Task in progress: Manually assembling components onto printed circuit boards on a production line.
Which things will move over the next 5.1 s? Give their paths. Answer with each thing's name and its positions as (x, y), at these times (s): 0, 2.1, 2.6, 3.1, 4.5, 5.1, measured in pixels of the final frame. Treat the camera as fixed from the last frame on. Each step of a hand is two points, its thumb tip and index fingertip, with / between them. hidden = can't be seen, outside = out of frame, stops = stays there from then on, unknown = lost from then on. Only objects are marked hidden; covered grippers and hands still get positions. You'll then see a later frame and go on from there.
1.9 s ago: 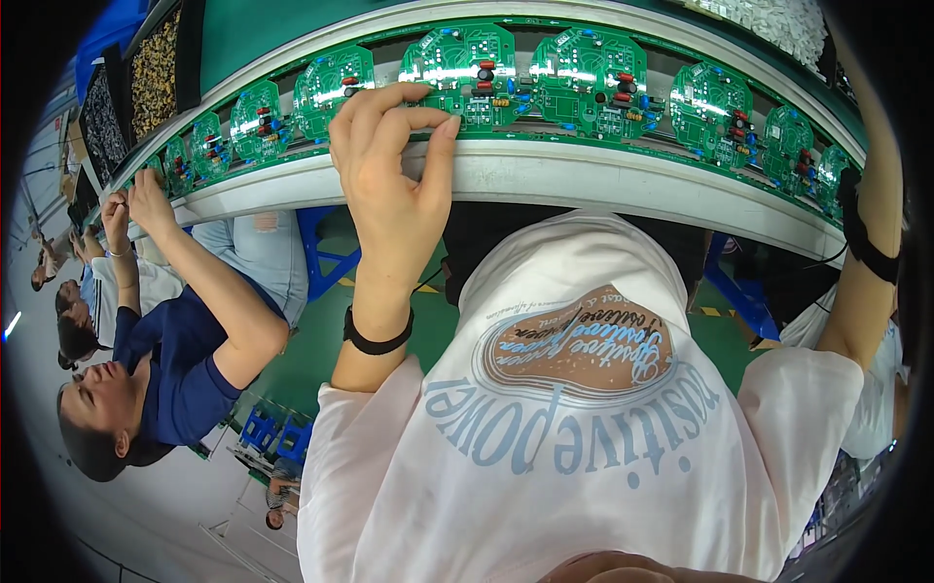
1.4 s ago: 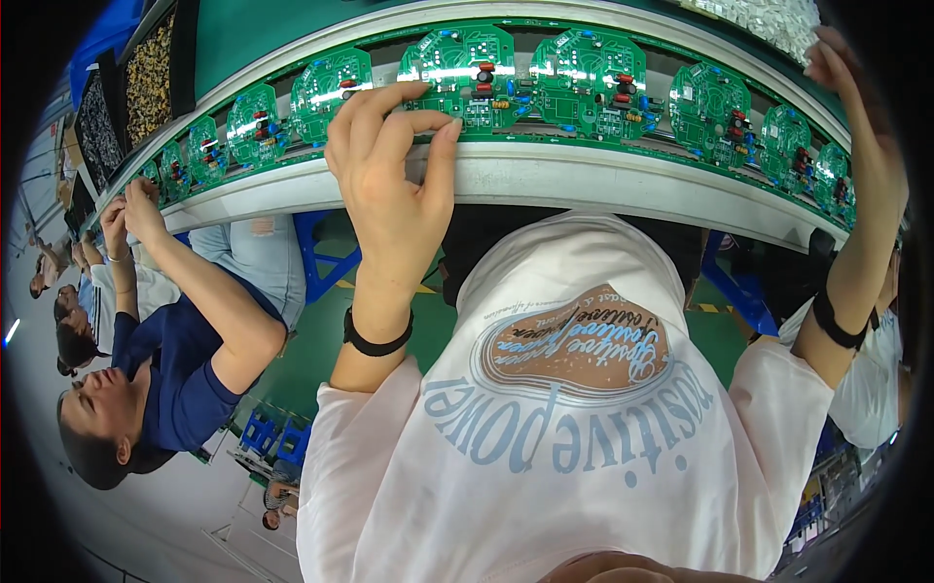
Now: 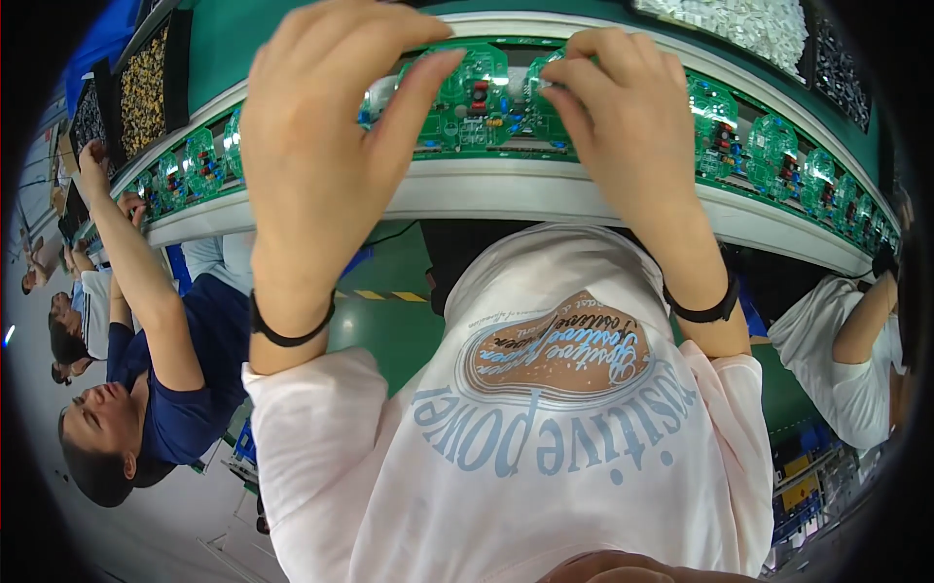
small white connector: hidden outside (386, 75) (413, 86) hidden hidden
left hand: (427, 54)/(444, 29) outside (373, 84)/(378, 71) (403, 96)/(403, 81) (517, 135)/(495, 95) (590, 165)/(596, 140)

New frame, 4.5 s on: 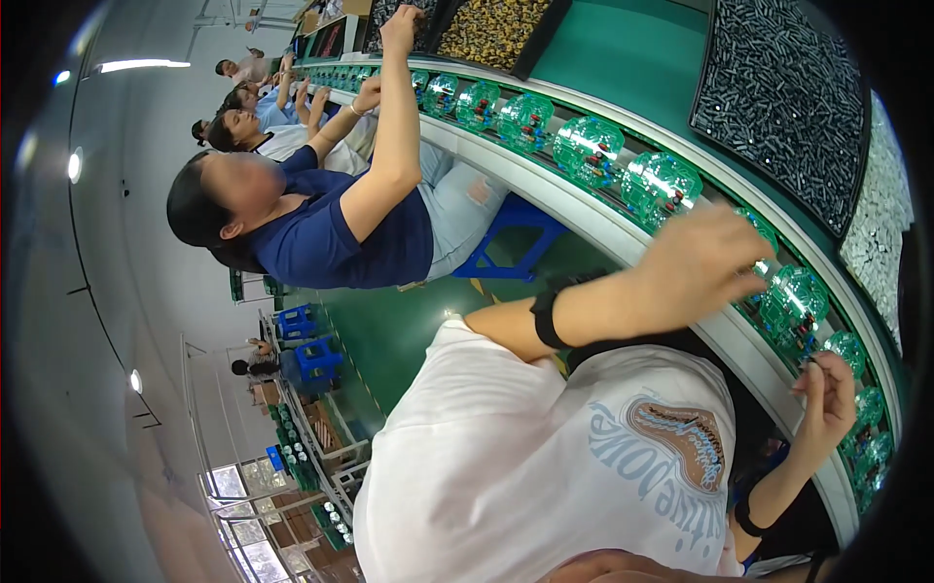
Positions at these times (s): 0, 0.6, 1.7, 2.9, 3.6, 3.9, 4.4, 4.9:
small black capacitor: hidden hidden (836, 382) (824, 339) (818, 332) (811, 324) stops
left hand: (754, 294)/(762, 264) (774, 341)/(787, 328) (747, 318)/(764, 315) (762, 325)/(798, 327) (740, 289)/(755, 286) (736, 285)/(753, 282) (729, 284)/(743, 275) (730, 273)/(746, 268)
right hand: (815, 369)/(817, 355) (821, 363)/(820, 355) (838, 386)/(837, 365) (824, 339)/(831, 336) (818, 321)/(825, 317) (814, 334)/(820, 326) (812, 330)/(815, 319) (817, 340)/(821, 325)

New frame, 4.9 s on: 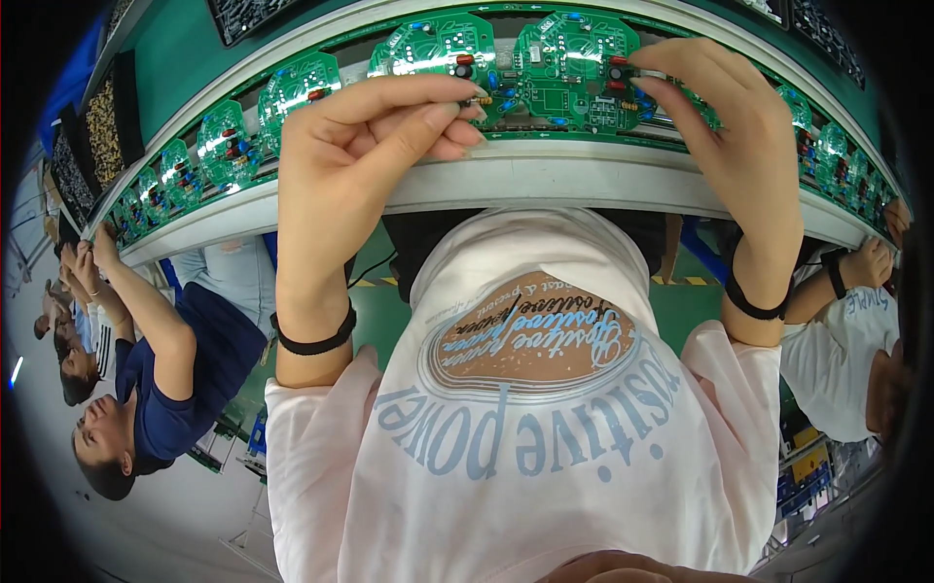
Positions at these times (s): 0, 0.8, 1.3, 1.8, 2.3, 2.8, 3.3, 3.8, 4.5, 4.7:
small black capacitor: (468, 102) (487, 56) (487, 55) hidden hidden hidden hidden hidden hidden hidden
left hand: (440, 109)/(464, 80) (465, 52)/(474, 38) (467, 53)/(477, 38) (452, 57)/(465, 40) (456, 66)/(473, 53) (457, 69)/(470, 51) unknown

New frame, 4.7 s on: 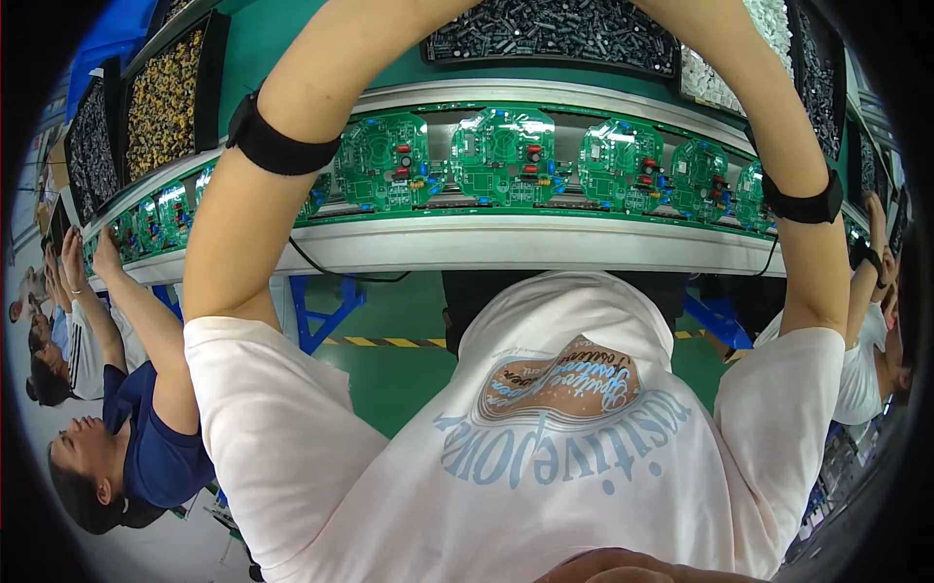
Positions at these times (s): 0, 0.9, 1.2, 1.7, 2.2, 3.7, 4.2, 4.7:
black cylindrical capacitor: hidden (641, 94) (633, 118) (556, 114) (558, 117) hidden hidden hidden
black cylindrical capacitor: hidden (483, 59) (451, 84) (448, 101) (441, 104) (434, 105) hidden hidden
left hand: outside (451, 66)/(458, 50) (435, 89)/(437, 80) (427, 105)/(440, 93) (415, 109)/(437, 94) (417, 109)/(407, 105) unknown
right hand: outside (660, 101)/(630, 85) (652, 120)/(627, 97) (574, 118)/(568, 103) (575, 121)/(569, 108) unknown

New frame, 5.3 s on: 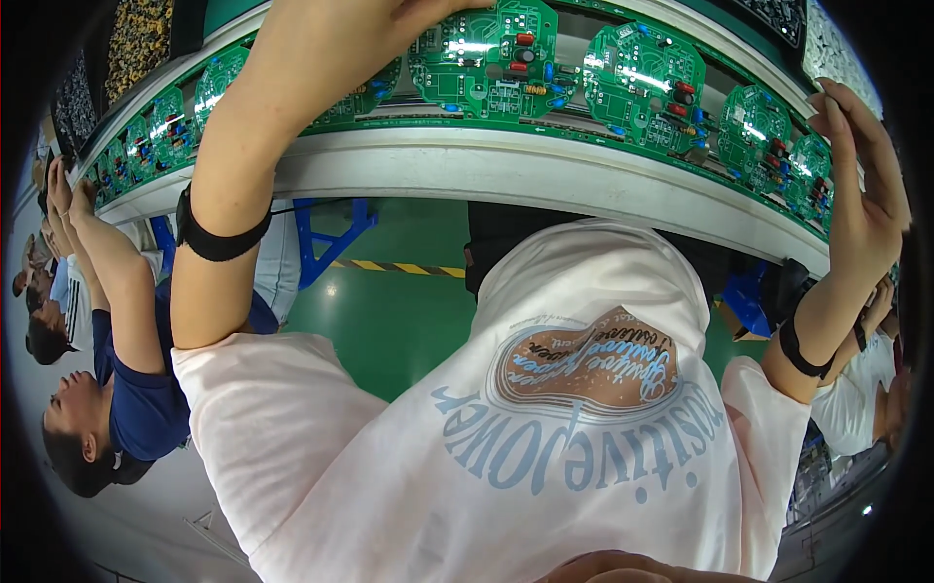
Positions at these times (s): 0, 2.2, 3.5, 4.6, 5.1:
small white connector: (816, 99) (514, 81) hidden hidden hidden
right hand: (833, 123)/(824, 84) (681, 141)/(680, 124) (678, 147)/(675, 131) unknown

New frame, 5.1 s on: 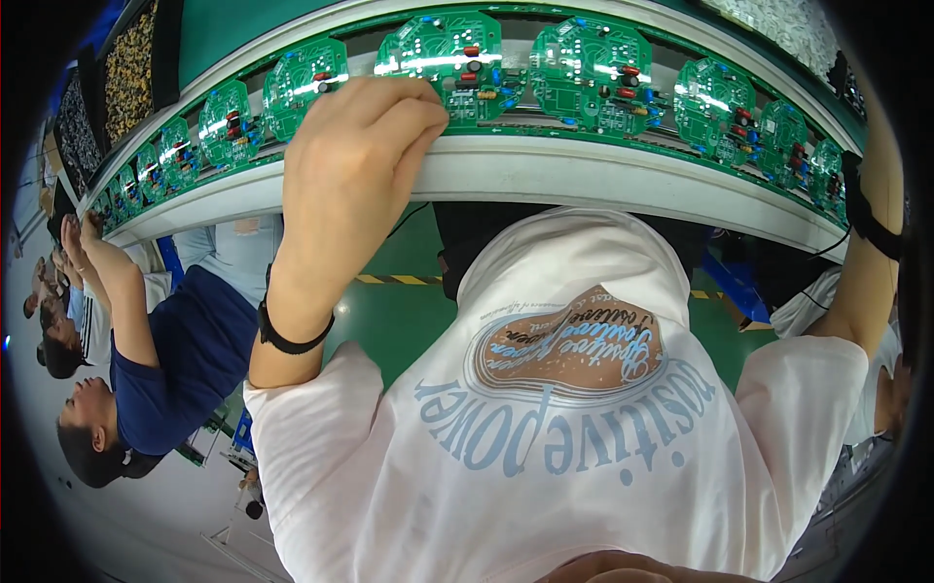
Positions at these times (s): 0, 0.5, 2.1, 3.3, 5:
left hand: (428, 127)/(432, 116) (448, 113)/(453, 94) unknown

